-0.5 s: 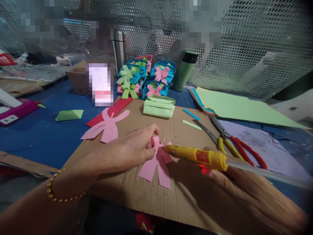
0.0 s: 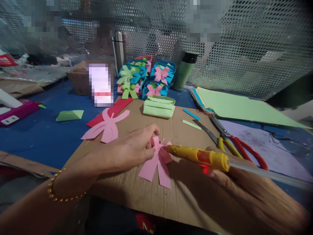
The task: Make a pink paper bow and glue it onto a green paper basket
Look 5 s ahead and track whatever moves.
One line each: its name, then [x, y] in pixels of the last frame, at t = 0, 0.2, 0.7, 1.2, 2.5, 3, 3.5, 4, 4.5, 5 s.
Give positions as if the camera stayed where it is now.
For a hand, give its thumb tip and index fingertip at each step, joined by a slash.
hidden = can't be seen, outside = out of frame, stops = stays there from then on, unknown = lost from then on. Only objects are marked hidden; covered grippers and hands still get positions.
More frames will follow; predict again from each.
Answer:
pink paper bow with folded loops: [157, 159] [158, 159] [159, 159] [155, 163] [171, 151] [170, 155] [171, 160] [167, 160] stops
yellow hot glue gun: [202, 158] [202, 159] [199, 158] [234, 167] [262, 150] stops
left hand: [152, 148]/[157, 144] [153, 148]/[157, 144] [156, 148]/[159, 144] [161, 153]/[158, 139] [168, 147]/[171, 146] [170, 149]/[167, 152] [165, 151]/[164, 156] [166, 148]/[161, 155] [166, 147]/[160, 155] [165, 151]/[159, 156]
right hand: [206, 173]/[190, 164] [204, 171]/[197, 173] [201, 173]/[204, 179] [279, 190]/[258, 179] [181, 141]/[178, 128] [181, 146]/[175, 134] [185, 141]/[178, 141] [184, 146]/[175, 148] [183, 148]/[173, 149] [182, 149]/[173, 151]

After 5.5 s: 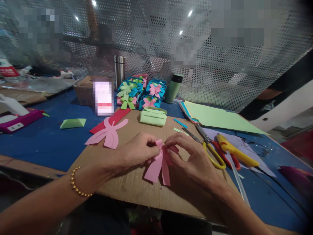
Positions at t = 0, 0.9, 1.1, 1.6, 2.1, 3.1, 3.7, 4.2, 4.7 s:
pink paper bow with folded loops: [160, 160] [160, 161] [161, 162] [161, 152] [161, 151] [162, 146] [160, 142] [162, 136] [163, 137]
yellow hot glue gun: [233, 152] [233, 152] [233, 152] [233, 152] [233, 152] [233, 152] [237, 153] [241, 153] [261, 161]
left hand: [160, 152]/[155, 156] [161, 153]/[158, 158] [162, 154]/[158, 158] [159, 146]/[157, 150] [160, 144]/[158, 149] [168, 142]/[162, 145] [157, 142]/[155, 141] [162, 136]/[156, 135] [163, 136]/[157, 135]
right hand: [172, 150]/[166, 151] [171, 149]/[169, 147] [171, 150]/[168, 148] [178, 145]/[170, 142] [173, 151]/[166, 149] [166, 143]/[164, 134] [222, 138]/[213, 121] [238, 164]/[230, 163] [216, 156]/[217, 151]

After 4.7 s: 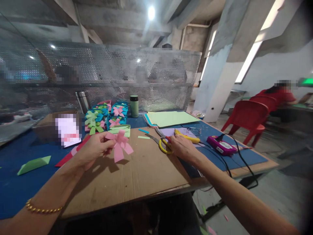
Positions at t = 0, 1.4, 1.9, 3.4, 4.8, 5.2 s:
scissors with red and yellow handles: [164, 138] hidden [155, 182] [148, 192] stops
left hand: [118, 143]/[116, 144] [110, 144]/[107, 147] [113, 146]/[109, 149] [116, 142]/[112, 145] [117, 146]/[117, 148] [119, 146]/[117, 149]

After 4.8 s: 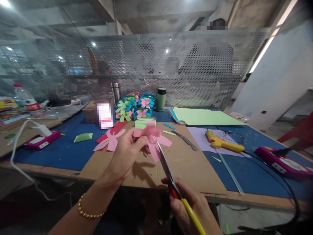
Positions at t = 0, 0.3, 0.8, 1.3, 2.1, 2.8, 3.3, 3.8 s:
pink paper bow with folded loops: [152, 139] [152, 139] [147, 136] [150, 150] [156, 157] [160, 161] [146, 143] [145, 142]
scissors with red and yellow handles: [174, 187] [175, 187] [173, 186] [171, 185] [172, 185] [172, 183] [183, 191] [165, 193]
left hand: [149, 137]/[148, 139] [151, 137]/[148, 140] [146, 134]/[145, 137] [150, 147]/[147, 144] [152, 156]/[150, 153] [159, 161]/[155, 158] [143, 144]/[140, 140] [145, 141]/[145, 139]

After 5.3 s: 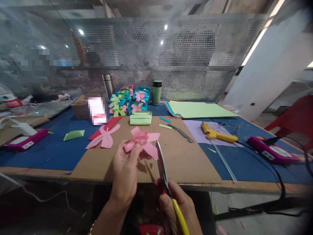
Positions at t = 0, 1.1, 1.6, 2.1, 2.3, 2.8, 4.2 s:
pink paper bow with folded loops: [142, 142] [139, 135] [137, 135] [145, 133] [148, 132] [150, 135] [150, 135]
scissors with red and yellow handles: [165, 185] [181, 183] [184, 151] stops
left hand: [141, 141]/[139, 143] [138, 134]/[137, 134] [138, 134]/[137, 133] unknown
right hand: [159, 193]/[154, 187] [169, 190]/[164, 181] [192, 156]/[184, 152] [163, 121]/[160, 123] [158, 121]/[152, 121] [158, 131]/[154, 133] [152, 132]/[154, 136]

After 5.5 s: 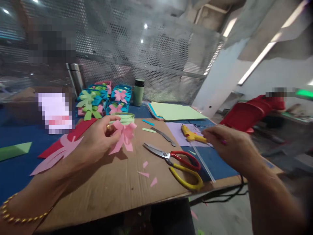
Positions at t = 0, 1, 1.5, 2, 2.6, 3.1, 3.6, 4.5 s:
pink paper bow with folded loops: hidden [125, 138] [125, 135] stops
yellow hot glue gun: [192, 136] [192, 136] [192, 134] [179, 131] [150, 123] [147, 124] [147, 125] [147, 127]
right hand: [203, 134]/[200, 139] [172, 129]/[174, 127] [193, 139]/[197, 141] unknown

